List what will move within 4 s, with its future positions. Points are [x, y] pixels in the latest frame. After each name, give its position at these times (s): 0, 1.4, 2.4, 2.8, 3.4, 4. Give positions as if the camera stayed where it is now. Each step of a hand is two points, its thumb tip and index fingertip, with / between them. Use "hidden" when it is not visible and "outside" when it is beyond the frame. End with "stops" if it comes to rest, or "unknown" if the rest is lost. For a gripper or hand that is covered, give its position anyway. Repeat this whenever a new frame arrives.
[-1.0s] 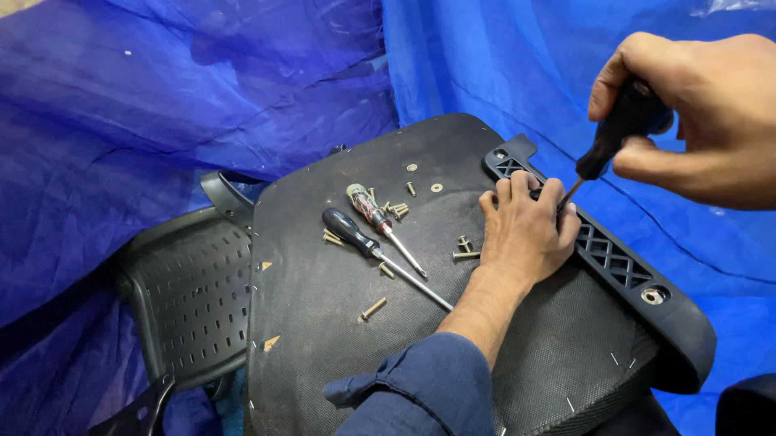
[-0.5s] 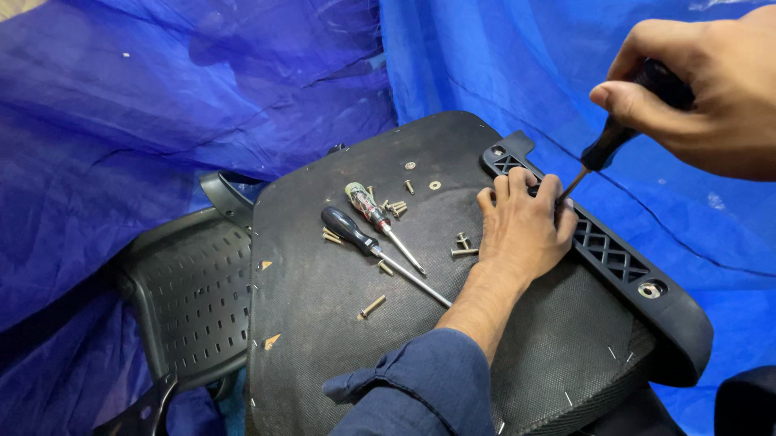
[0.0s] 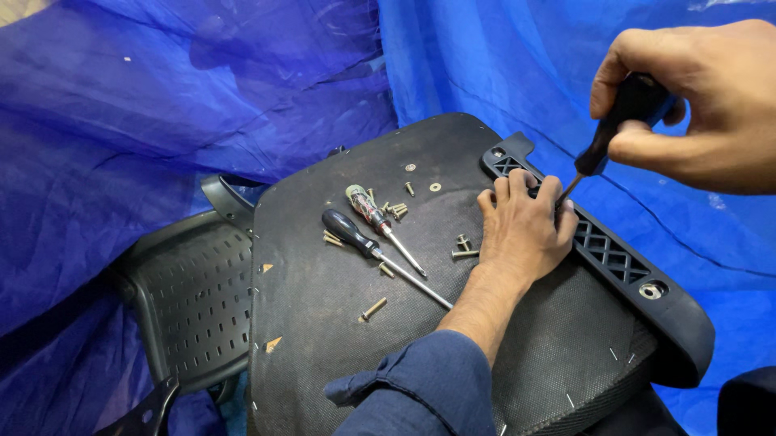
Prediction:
right hand: [599, 136]/[592, 98] [586, 168]/[585, 144] [616, 131]/[613, 99] [578, 115]/[615, 84] [595, 108]/[613, 89] [594, 122]/[600, 84]

